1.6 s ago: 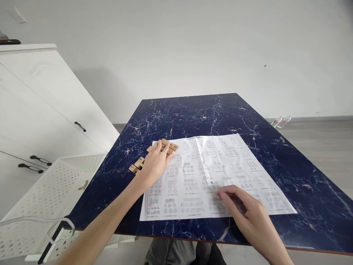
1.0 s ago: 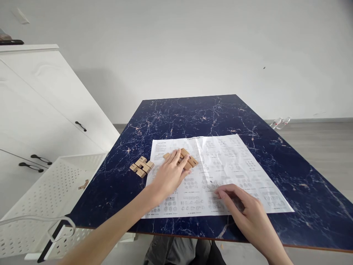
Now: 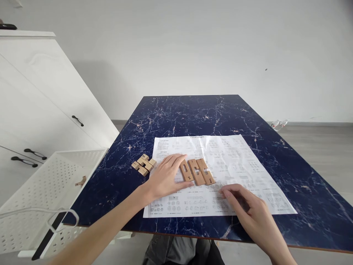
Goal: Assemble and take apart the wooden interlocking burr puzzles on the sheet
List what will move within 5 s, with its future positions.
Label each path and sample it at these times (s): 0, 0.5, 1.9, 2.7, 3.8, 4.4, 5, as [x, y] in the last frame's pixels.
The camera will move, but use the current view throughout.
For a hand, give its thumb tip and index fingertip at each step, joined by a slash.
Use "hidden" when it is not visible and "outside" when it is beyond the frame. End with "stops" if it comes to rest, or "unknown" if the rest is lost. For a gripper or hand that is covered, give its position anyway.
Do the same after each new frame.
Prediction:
flat wooden slotted piece marked 3: [186, 172] [186, 172] [175, 152] [180, 154] [182, 156] [183, 160] [185, 162]
flat wooden notched piece marked 2: [206, 172] [203, 170] [190, 156] [192, 162] [191, 160] [190, 162] [190, 163]
left hand: [196, 185]/[190, 155] [193, 186]/[189, 155] [180, 167]/[172, 141] [183, 171]/[182, 141] [187, 178]/[183, 144] [188, 183]/[185, 145] [191, 186]/[187, 147]
right hand: [225, 191]/[221, 194] [209, 177]/[212, 176] [194, 157]/[200, 170] [195, 160]/[202, 174] [194, 157]/[202, 171] [194, 160]/[204, 176] [192, 161]/[198, 174]

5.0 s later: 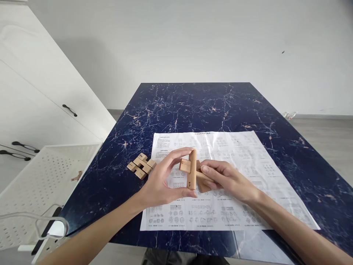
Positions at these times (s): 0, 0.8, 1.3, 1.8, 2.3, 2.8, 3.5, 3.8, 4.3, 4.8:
flat wooden slotted piece marked 3: [192, 169] [193, 169] [188, 168] [180, 157] [181, 160] [184, 169] [199, 168] [193, 173] stops
flat wooden notched piece marked 2: [197, 171] [197, 170] [193, 166] [188, 160] [189, 165] [186, 182] [187, 190] [187, 190] [192, 185] [190, 184]
flat wooden notched piece marked 1: [204, 185] [204, 185] [204, 185] [204, 185] [211, 169] [214, 155] [196, 176] [188, 177] [184, 178] [181, 180]
left hand: [199, 201]/[194, 151] [200, 203]/[194, 150] [185, 156]/[183, 167] [176, 148]/[176, 163] [177, 150]/[176, 165] [183, 155]/[183, 171] [187, 160]/[185, 174] [187, 159]/[188, 172] [185, 158]/[188, 168] [183, 155]/[185, 169]
right hand: [200, 168]/[206, 184] [201, 166]/[194, 176] [199, 169]/[195, 178] [194, 174]/[204, 171] [199, 168]/[201, 164] [215, 154]/[207, 157] [206, 169]/[192, 166] [200, 171]/[188, 164] [196, 168]/[192, 166] [196, 172]/[191, 173]

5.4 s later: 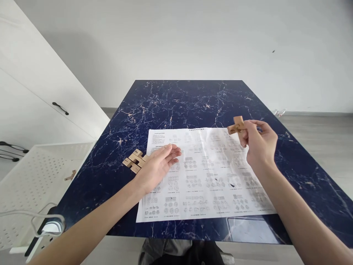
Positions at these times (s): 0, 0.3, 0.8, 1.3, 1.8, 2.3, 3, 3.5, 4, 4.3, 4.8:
flat wooden notched piece marked 2: [240, 125] [241, 124] [244, 132] stops
flat wooden notched piece marked 1: [243, 135] [242, 132] [245, 127] stops
notched wooden block marked 1: [131, 165] [131, 165] [131, 165] [133, 169] [133, 166] [160, 168] [184, 167] [177, 159] stops
notched wooden block marked 3: [141, 155] [141, 155] [141, 155] [144, 159] [142, 156] [171, 160] [197, 165] [196, 164] [198, 159] [197, 153] [199, 149]
notched wooden block marked 2: [137, 160] [137, 160] [137, 160] [138, 164] [137, 162] [167, 167] [191, 168] stops
left hand: [172, 143]/[178, 148] [174, 147]/[176, 153] [186, 168]/[185, 168] [149, 169]/[139, 156] [149, 165]/[136, 151] [175, 174]/[168, 152] [196, 187]/[191, 158] [183, 173]/[182, 149] [181, 169]/[178, 147] stops
right hand: [241, 121]/[247, 126] [243, 122]/[248, 127] [198, 151]/[199, 155] [211, 137]/[212, 134] [223, 137]/[228, 133] [205, 149]/[205, 149] [201, 154]/[199, 155] [199, 155]/[194, 153] [197, 153]/[194, 153] [198, 149]/[201, 149] [201, 144]/[199, 150]

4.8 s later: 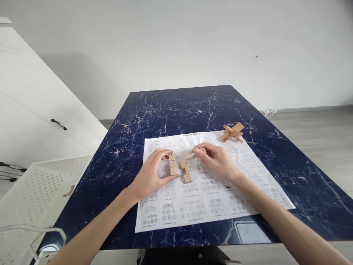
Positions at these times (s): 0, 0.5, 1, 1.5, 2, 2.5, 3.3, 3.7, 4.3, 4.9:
notched wooden block marked 1: [173, 164] [168, 157] [168, 150] [160, 156] [172, 157] [178, 166] [178, 169] [179, 177] [183, 171] [182, 173]
notched wooden block marked 3: [193, 154] [184, 157] [188, 153] [190, 150] [183, 156] [178, 165] [177, 166] [176, 169] [180, 166] [180, 169]
left hand: [178, 176]/[174, 153] [177, 170]/[170, 147] [169, 154]/[174, 154] [165, 151]/[169, 161] [180, 167]/[180, 157] [187, 179]/[183, 159] [184, 182]/[186, 163] [181, 177]/[186, 169] [190, 193]/[186, 165] [188, 193]/[187, 167]
right hand: [194, 150]/[193, 155] [189, 156]/[188, 158] [193, 150]/[191, 154] [196, 147]/[194, 153] [189, 158]/[189, 159] [182, 167]/[187, 169] [180, 169]/[188, 173] [180, 170]/[190, 178] [183, 160]/[193, 176] [183, 169]/[184, 181]

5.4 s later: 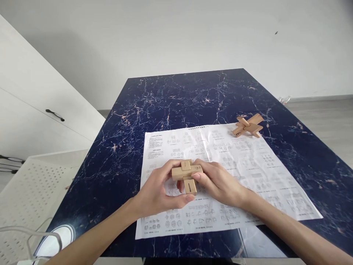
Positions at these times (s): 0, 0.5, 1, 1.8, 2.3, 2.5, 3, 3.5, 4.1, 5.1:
notched wooden block marked 1: [189, 178] [189, 179] [189, 181] [180, 171] [176, 165] [183, 175] [185, 176] [187, 173] [189, 174] [188, 177]
notched wooden block marked 3: [186, 172] [187, 172] [187, 173] [180, 165] [174, 159] [180, 167] [181, 168] [183, 167] [187, 172] [182, 185]
notched wooden block marked 2: [192, 175] [192, 175] [192, 175] [192, 175] [193, 172] [201, 176] [202, 171] [195, 171] [193, 181] [191, 189]
left hand: [196, 198]/[192, 169] [195, 201]/[192, 170] [196, 205]/[192, 169] [188, 188]/[186, 165] [187, 185]/[180, 154] [192, 195]/[183, 158] [193, 191]/[184, 157] [190, 183]/[187, 158] [192, 188]/[190, 165] [192, 197]/[193, 168]
right hand: [190, 171]/[190, 181] [190, 173]/[191, 181] [189, 176]/[192, 184] [195, 170]/[198, 164] [190, 191]/[184, 162] [200, 190]/[183, 158] [207, 175]/[184, 159] [193, 172]/[180, 169] [190, 181]/[184, 187] [191, 175]/[211, 193]

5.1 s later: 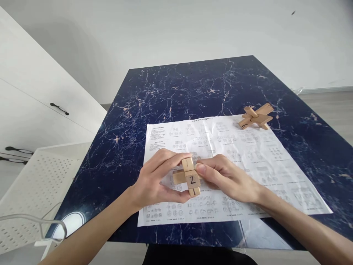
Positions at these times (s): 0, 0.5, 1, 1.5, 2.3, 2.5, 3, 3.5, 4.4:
notched wooden block marked 1: [189, 169] [206, 129] [256, 138] stops
notched wooden block marked 3: [184, 176] [204, 128] [261, 138] [258, 139] stops
notched wooden block marked 2: [192, 180] [213, 134] [260, 143] [257, 144] stops
left hand: [193, 187]/[195, 158] [186, 163]/[185, 143] [181, 163]/[184, 155] [154, 187]/[151, 169] [140, 194]/[135, 169] [139, 193]/[135, 168] [138, 192]/[136, 167] [137, 188]/[133, 164] [135, 187]/[132, 167]
right hand: [193, 166]/[213, 184] [214, 128]/[217, 150] [260, 142]/[257, 151] [221, 189]/[223, 199] [232, 199]/[227, 198] [231, 199]/[227, 200] [230, 195]/[225, 197] [229, 195]/[224, 201] [217, 194]/[214, 201]

